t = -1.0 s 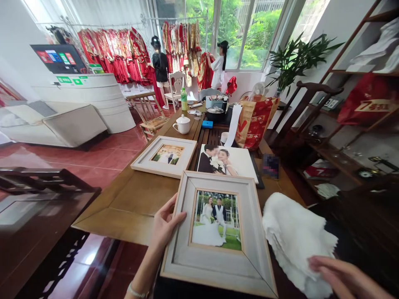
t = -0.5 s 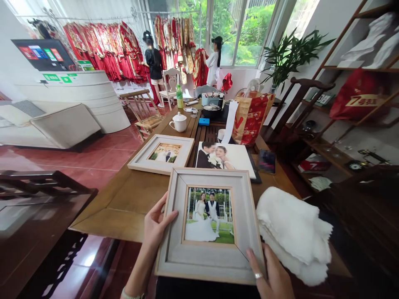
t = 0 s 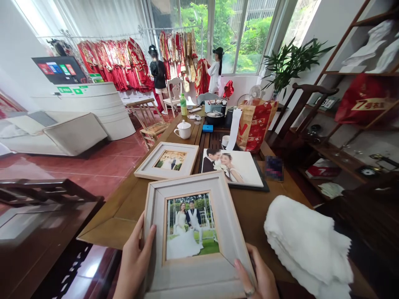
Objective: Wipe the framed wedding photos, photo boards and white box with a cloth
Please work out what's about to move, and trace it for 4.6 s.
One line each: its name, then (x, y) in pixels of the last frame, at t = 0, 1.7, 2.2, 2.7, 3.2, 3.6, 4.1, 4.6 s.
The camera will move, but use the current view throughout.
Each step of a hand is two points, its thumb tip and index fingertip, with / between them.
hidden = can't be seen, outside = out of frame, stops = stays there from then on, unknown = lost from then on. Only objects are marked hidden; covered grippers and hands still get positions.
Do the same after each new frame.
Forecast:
white-framed wedding photo of couple on lawn: (191, 228) (169, 157) stops
white photo board with close-up of bride and groom: (230, 167) (230, 167) (230, 167) (232, 166) (231, 166) (232, 168) (236, 219) (216, 238)
white cloth: (305, 243) (305, 243) (305, 243) (305, 243) (305, 243) (305, 243) (305, 243) (297, 235)
right hand: (238, 255)/(236, 247) (180, 181)/(180, 170) (187, 186)/(187, 169) (273, 172)/(269, 175) (255, 173)/(257, 171) (264, 170)/(268, 183) (297, 227)/(297, 242) (305, 275)/(304, 240)

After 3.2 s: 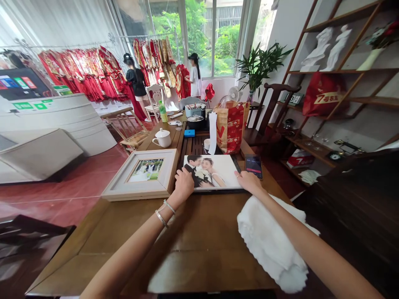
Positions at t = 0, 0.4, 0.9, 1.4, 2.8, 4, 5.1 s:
white photo board with close-up of bride and groom: (212, 172) (212, 175) (215, 233) (196, 259) (211, 244) (212, 240) (222, 240)
white cloth: (273, 239) (273, 239) (273, 239) (277, 238) (274, 254) (230, 272) (236, 244)
left hand: (190, 174)/(187, 173) (188, 178)/(181, 173) (172, 244)/(161, 228) (156, 273)/(148, 251) (180, 243)/(179, 224) (181, 236)/(185, 216) (181, 239)/(187, 220)
right hand: (235, 176)/(238, 174) (242, 174)/(246, 186) (271, 234)/(273, 249) (290, 278)/(284, 241) (279, 269)/(271, 259) (239, 298)/(212, 265) (249, 261)/(220, 229)

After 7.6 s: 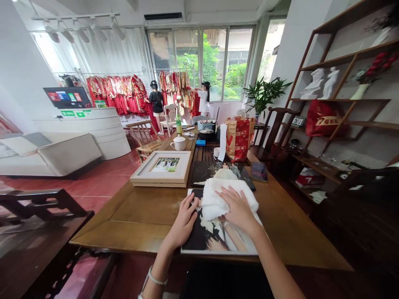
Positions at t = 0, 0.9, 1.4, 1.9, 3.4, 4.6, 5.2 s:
white cloth: (228, 199) (223, 201) (231, 221) (212, 199) (242, 202) (248, 250) (240, 214)
left hand: (196, 212)/(200, 198) (196, 212)/(200, 197) (195, 212)/(198, 196) (191, 208)/(192, 192) (200, 217)/(201, 197) stops
right hand: (229, 214)/(216, 194) (223, 219)/(206, 197) (241, 245)/(210, 219) (218, 219)/(196, 202) (239, 218)/(224, 198) (262, 278)/(226, 239) (243, 233)/(222, 207)

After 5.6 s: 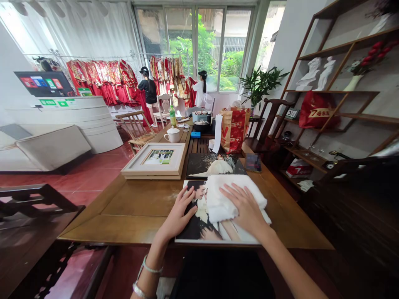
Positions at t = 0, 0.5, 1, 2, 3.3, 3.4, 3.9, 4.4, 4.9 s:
white cloth: (234, 198) (229, 234) (226, 202) (240, 245) (207, 188) (211, 197) (221, 201) (227, 240) (220, 197)
right hand: (233, 212)/(219, 190) (238, 256)/(210, 226) (233, 219)/(213, 201) (262, 268)/(224, 246) (211, 201)/(191, 186) (215, 213)/(193, 197) (226, 218)/(205, 198) (248, 282)/(201, 234) (223, 218)/(202, 192)

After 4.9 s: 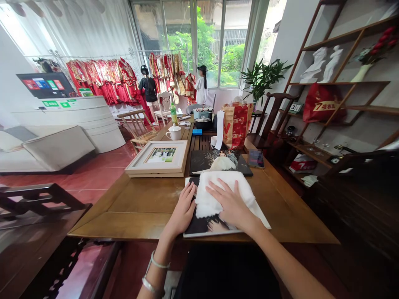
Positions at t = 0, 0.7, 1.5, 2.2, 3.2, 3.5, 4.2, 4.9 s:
white cloth: (224, 193) (228, 186) (229, 188) (242, 186) (232, 230) (244, 195) (243, 194) (243, 189)
right hand: (228, 213)/(206, 189) (228, 202)/(211, 181) (233, 204)/(211, 184) (243, 200)/(224, 182) (248, 263)/(206, 226) (249, 213)/(225, 192) (251, 210)/(225, 192) (250, 201)/(227, 186)

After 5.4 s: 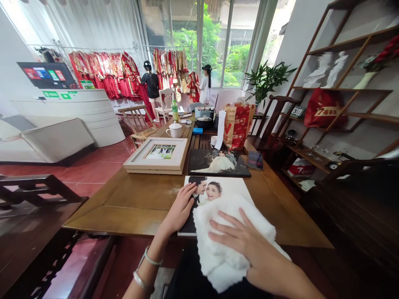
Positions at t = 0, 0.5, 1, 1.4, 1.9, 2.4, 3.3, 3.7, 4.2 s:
white cloth: (231, 237) (213, 185) (222, 243) (226, 191) (244, 197) (248, 242) (257, 235) (233, 183) (237, 240)
left hand: (194, 197)/(200, 188) (194, 195)/(193, 178) (192, 195)/(196, 184) stops
right hand: (260, 273)/(209, 240) (216, 196)/(196, 185) (234, 282)/(194, 244) (227, 205)/(209, 186) (249, 215)/(224, 192) (266, 289)/(218, 237) (273, 274)/(228, 229) (237, 197)/(218, 181) (259, 273)/(216, 231)

